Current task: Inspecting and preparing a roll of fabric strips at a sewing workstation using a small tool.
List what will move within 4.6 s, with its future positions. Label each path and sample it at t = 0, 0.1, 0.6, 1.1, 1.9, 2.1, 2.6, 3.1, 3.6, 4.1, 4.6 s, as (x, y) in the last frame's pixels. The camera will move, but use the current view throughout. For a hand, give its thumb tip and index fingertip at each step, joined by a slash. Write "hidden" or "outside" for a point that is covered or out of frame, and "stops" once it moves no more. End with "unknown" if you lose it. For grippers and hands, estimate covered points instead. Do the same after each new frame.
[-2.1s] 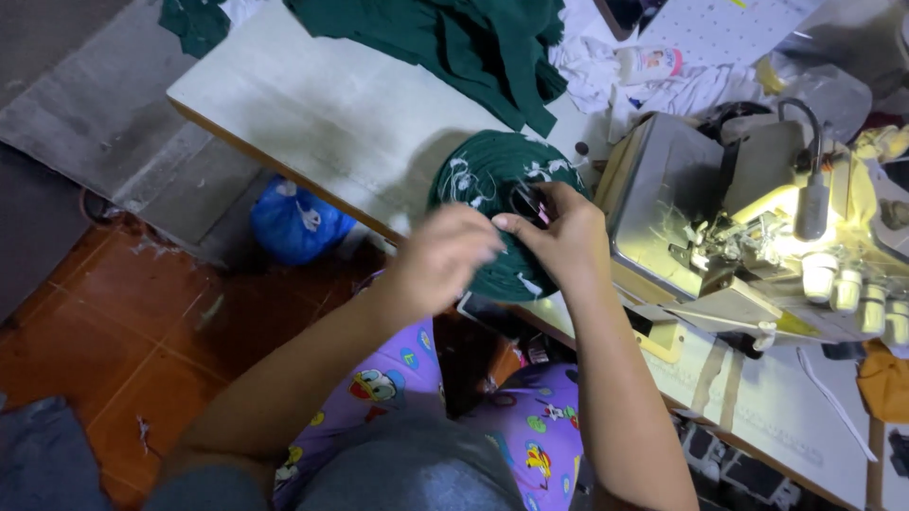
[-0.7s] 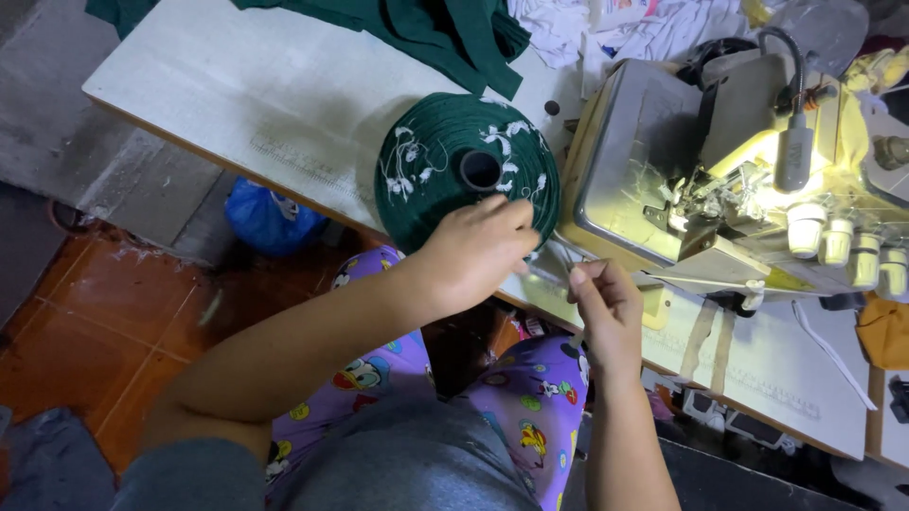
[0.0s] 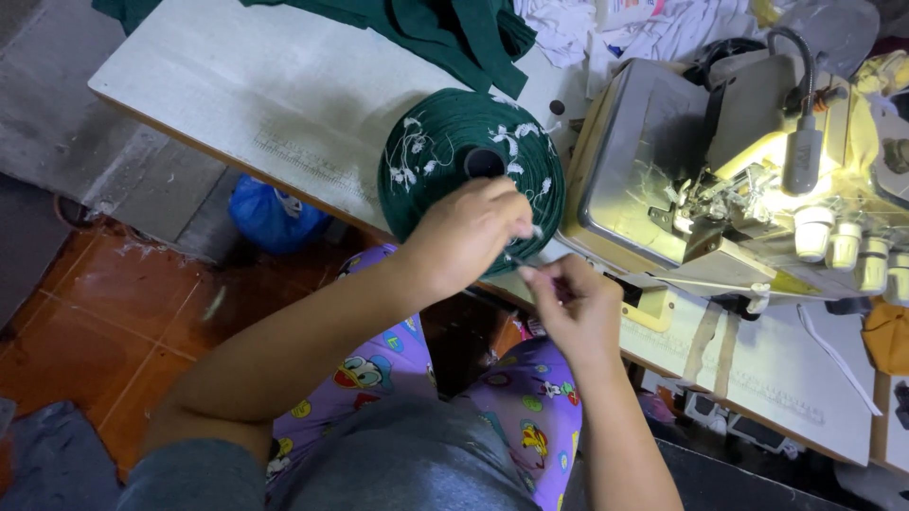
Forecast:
roll of green fabric strips: (473, 177) (473, 178) (475, 175) (465, 167) stops
pink-handled thread snips: (534, 271) (548, 259) (547, 252) (550, 249) (526, 233) (518, 233) (519, 222) (518, 222) (520, 215) (502, 203) (512, 207)
left hand: (533, 233)/(514, 233) (519, 220)/(500, 225) (510, 209)/(494, 216) (508, 200)/(508, 212) (484, 191)/(480, 204) (499, 205)/(480, 207) (486, 182)/(471, 197) (479, 168)/(472, 200) (481, 188)/(489, 187) (477, 177)/(476, 189) (464, 167)/(467, 177)
right hand: (523, 274)/(536, 283) (543, 269)/(551, 274) (544, 259)/(555, 252) (546, 261)/(544, 250) (524, 244)/(542, 237) (512, 243)/(536, 235) (523, 229)/(535, 233) (501, 228)/(525, 221) (512, 222)/(533, 219) (497, 206)/(517, 208) (498, 215)/(521, 210)

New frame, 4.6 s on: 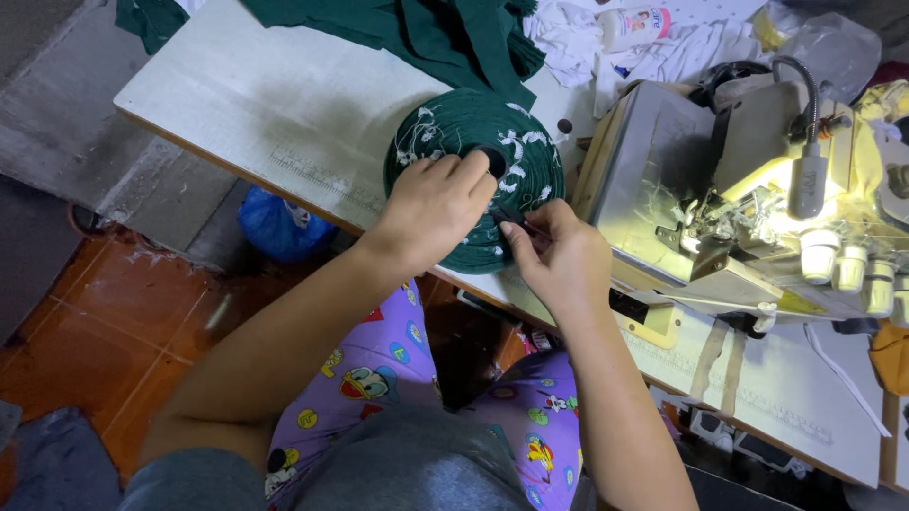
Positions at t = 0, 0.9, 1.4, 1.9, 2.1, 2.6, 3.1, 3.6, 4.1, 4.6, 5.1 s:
roll of green fabric strips: (476, 177) (478, 174) (481, 172) (480, 169) (479, 169) (478, 168) (487, 196) (487, 195) (485, 186) stops
pink-handled thread snips: (521, 223) (516, 217) (519, 218) (511, 210) (507, 205) (485, 168) (536, 197) (513, 236) (502, 236) (500, 230) (495, 233)
wad of white thread scraps: hidden hidden hidden hidden hidden (438, 158) (449, 171) (448, 191) (444, 179) (441, 167) (455, 213)
left hand: (474, 184)/(478, 193) (476, 177)/(465, 204) (473, 183)/(468, 206) (472, 185)/(467, 192) (477, 187)/(471, 195) (437, 152)/(430, 161) (448, 155)/(453, 170) (452, 220)/(449, 184) (468, 212)/(455, 217) (438, 166)/(440, 167) (454, 210)/(454, 218)
right hand: (507, 230)/(529, 225) (504, 225)/(525, 218) (504, 224)/(526, 219) (497, 216)/(521, 210) (493, 210)/(514, 206) (489, 181)/(492, 165) (529, 194)/(521, 175) (491, 253)/(513, 234) (480, 245)/(495, 223) (488, 237)/(506, 234) (486, 247)/(505, 236)

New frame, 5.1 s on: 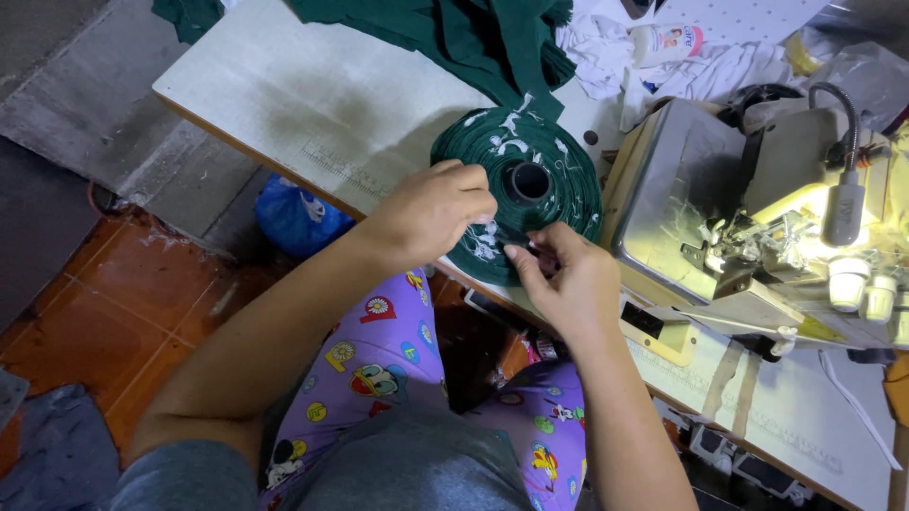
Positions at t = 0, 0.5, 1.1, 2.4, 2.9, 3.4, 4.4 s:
pink-handled thread snips: (523, 241) (522, 235) (541, 254) (527, 256) (539, 254) (521, 259) (538, 252)
wad of white thread scraps: (484, 219) (483, 215) (492, 233) (511, 237) (493, 234) (498, 231) hidden
left hand: (484, 216)/(483, 223) (487, 210)/(495, 217) (493, 229)/(492, 232) (516, 230)/(501, 240) (501, 234)/(485, 235) (502, 222)/(503, 236) (475, 236)/(475, 225)
right hand: (513, 254)/(532, 245) (523, 241)/(534, 246) (533, 264)/(551, 257) (516, 264)/(537, 257) (535, 263)/(557, 260) (512, 270)/(532, 262) (527, 258)/(544, 255)

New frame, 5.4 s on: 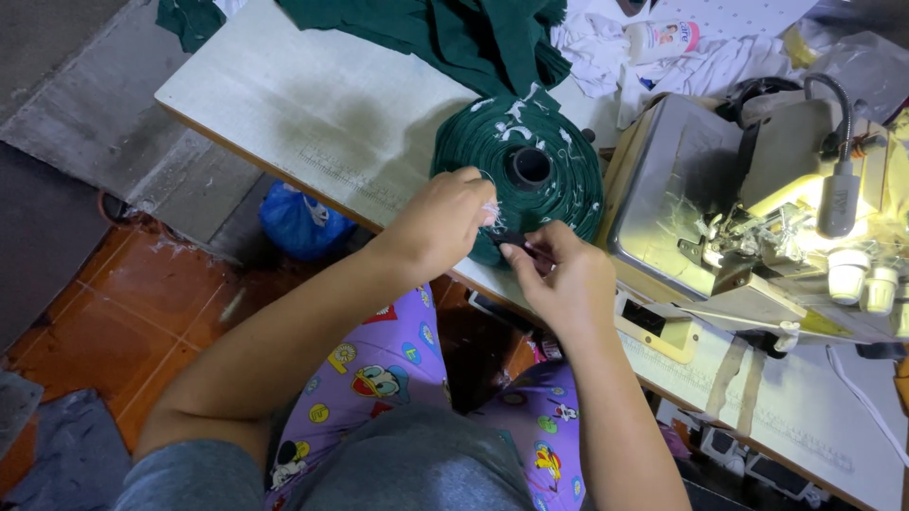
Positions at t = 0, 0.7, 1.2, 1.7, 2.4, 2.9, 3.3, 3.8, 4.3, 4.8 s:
pink-handled thread snips: (518, 243) (526, 236) (532, 256) (526, 251) (540, 251) (539, 249) (533, 246) (534, 240) (542, 239) (523, 249)
wad of white thread scraps: (490, 213) (477, 234) (504, 226) (516, 221) (497, 216) (511, 225) (513, 217) (493, 197) (494, 223) (505, 225)
left hand: (491, 214)/(484, 213) (480, 227)/(483, 221) (495, 223)/(509, 225) (520, 219)/(529, 222) (498, 212)/(507, 212) (509, 223)/(512, 217) (505, 220)/(501, 221) (496, 205)/(492, 205) (490, 231)/(492, 222) (491, 219)/(513, 222)
right hand: (507, 253)/(528, 247) (522, 248)/(540, 249) (522, 266)/(541, 260) (514, 257)/(530, 256) (530, 262)/(550, 259) (534, 257)/(553, 254) (524, 255)/(545, 248) (527, 246)/(544, 249) (534, 247)/(553, 245) (508, 259)/(529, 253)

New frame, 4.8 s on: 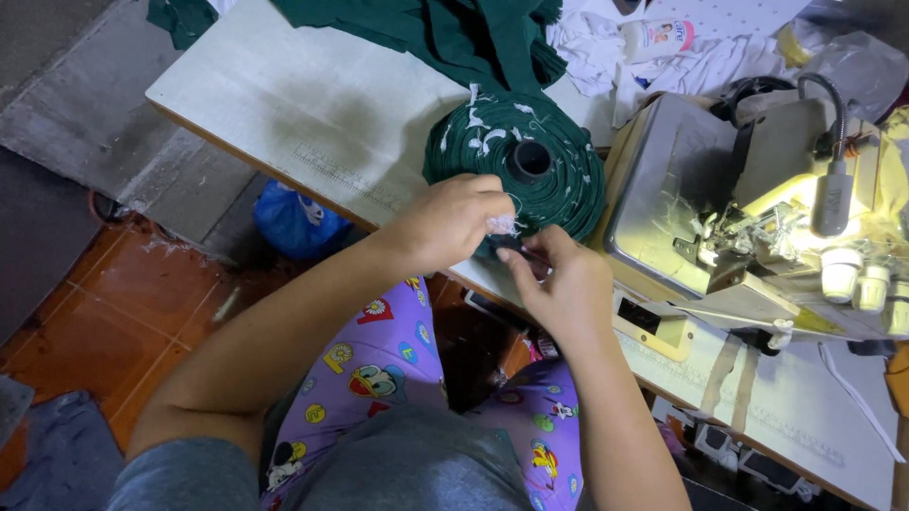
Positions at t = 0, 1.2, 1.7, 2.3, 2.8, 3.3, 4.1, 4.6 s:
pink-handled thread snips: (520, 248) (555, 232) (549, 245) (534, 242) (548, 240) (529, 244) (517, 240) (658, 370)
wad of white thread scraps: (501, 224) (454, 121) (510, 236) (514, 210) (513, 204) (431, 141) (443, 198) (684, 349)
left hand: (488, 218)/(509, 221) (467, 127)/(472, 133) (506, 224)/(519, 225) (493, 207)/(517, 211) (503, 202)/(511, 198) (431, 149)/(458, 148) (465, 205)/(486, 197) (667, 356)/(679, 357)
right hand: (505, 259)/(526, 252) (551, 241)/(565, 251) (541, 254)/(560, 253) (523, 250)/(544, 247) (544, 248)/(559, 252) (513, 253)/(533, 251) (502, 246)/(523, 242) (656, 379)/(661, 379)

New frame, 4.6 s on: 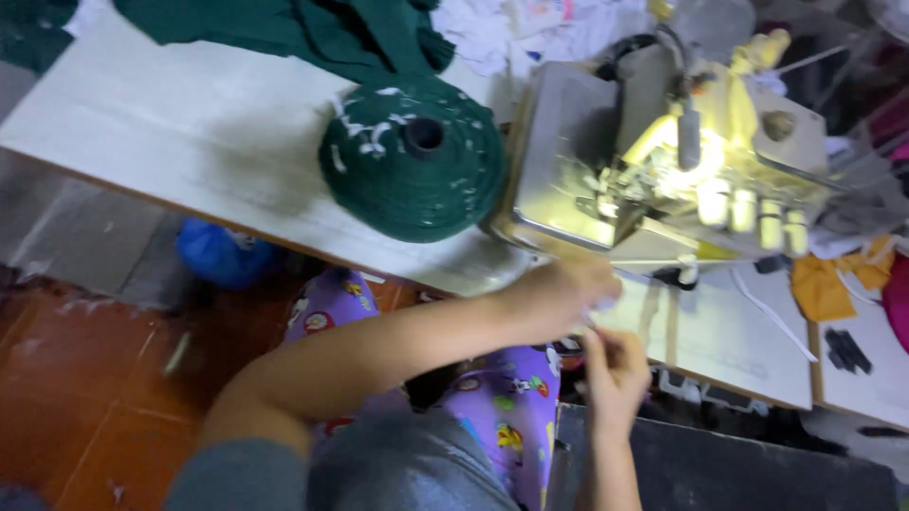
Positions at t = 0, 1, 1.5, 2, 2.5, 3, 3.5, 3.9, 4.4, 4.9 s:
roll of green fabric strips: (413, 156) (414, 158) (419, 162) (405, 180) stops
pink-handled thread snips: (591, 326) (554, 310) (497, 291) (478, 278) (452, 257) (457, 243) (442, 221) (432, 212) (443, 221) (443, 214)
small tuft of white thread scraps: hidden hidden hidden hidden (415, 240) (397, 200) (412, 206) (413, 197) (412, 213) (411, 203)
left hand: (589, 312)/(598, 310) (379, 107)/(414, 92) (426, 163)/(421, 161) (418, 188)/(413, 180) (416, 231)/(411, 243) (397, 187)/(402, 188) (414, 195)/(416, 188) (423, 193)/(425, 194) (415, 204)/(410, 210) (420, 197)/(417, 200)
right hand: (590, 336)/(595, 335) (542, 309)/(543, 290) (495, 299)/(497, 295) (461, 279)/(472, 251) (453, 269)/(463, 266) (459, 249)/(469, 250) (441, 231)/(460, 226) (429, 219)/(448, 219) (444, 237)/(463, 230) (449, 230)/(463, 229)

